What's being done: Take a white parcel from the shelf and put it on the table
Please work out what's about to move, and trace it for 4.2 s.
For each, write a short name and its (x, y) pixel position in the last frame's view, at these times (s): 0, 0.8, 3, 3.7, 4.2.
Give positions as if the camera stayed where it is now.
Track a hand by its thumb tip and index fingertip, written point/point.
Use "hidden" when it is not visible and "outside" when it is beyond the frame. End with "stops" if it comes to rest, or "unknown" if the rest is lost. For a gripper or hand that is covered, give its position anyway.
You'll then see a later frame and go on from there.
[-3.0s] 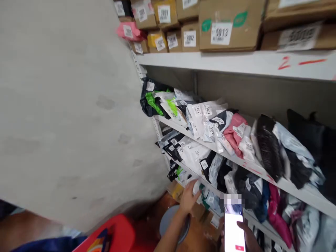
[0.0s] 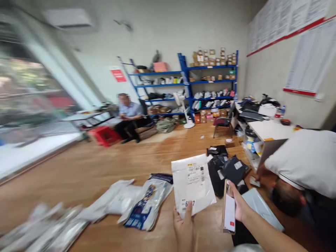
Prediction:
white flat parcel with label: (193, 184) (156, 161) (122, 142) (119, 143) (123, 133)
smartphone: (229, 207) (193, 150) (120, 125) (125, 128) hidden
left hand: (190, 199)/(183, 200) (159, 154)/(151, 159) (117, 135)/(115, 139) (114, 136)/(111, 139) (119, 126)/(117, 129)
right hand: (225, 180)/(218, 192) (193, 144)/(191, 146) (119, 122)/(120, 123) (123, 123)/(124, 127) unknown

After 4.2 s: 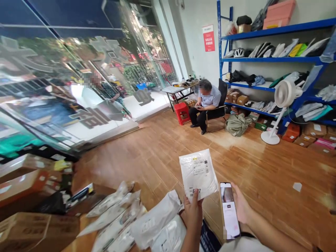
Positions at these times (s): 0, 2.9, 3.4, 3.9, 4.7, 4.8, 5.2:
white flat parcel with label: (198, 175) (163, 82) (163, 82) hidden hidden hidden hidden
smartphone: hidden hidden hidden (169, 96) (166, 105) (168, 105) (180, 104)

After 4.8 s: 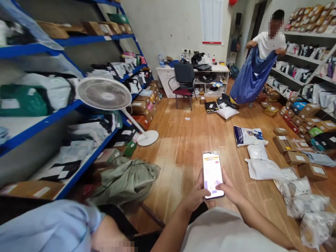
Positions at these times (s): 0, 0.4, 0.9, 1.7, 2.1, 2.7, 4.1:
smartphone: (213, 175) (196, 148) (188, 134) (205, 111) (208, 108) (205, 105) (194, 100)
left hand: (210, 196)/(207, 164) (189, 159)/(195, 141) (185, 135)/(190, 130) (201, 117)/(202, 111) (204, 112)/(204, 109) (200, 109)/(201, 105) (190, 105)/(191, 102)
right hand: (218, 187)/(212, 168) (196, 157)/(197, 143) (186, 141)/(191, 129) (209, 102)/(205, 108) (214, 103)/(212, 103) (208, 101)/(207, 101) (199, 87)/(196, 94)

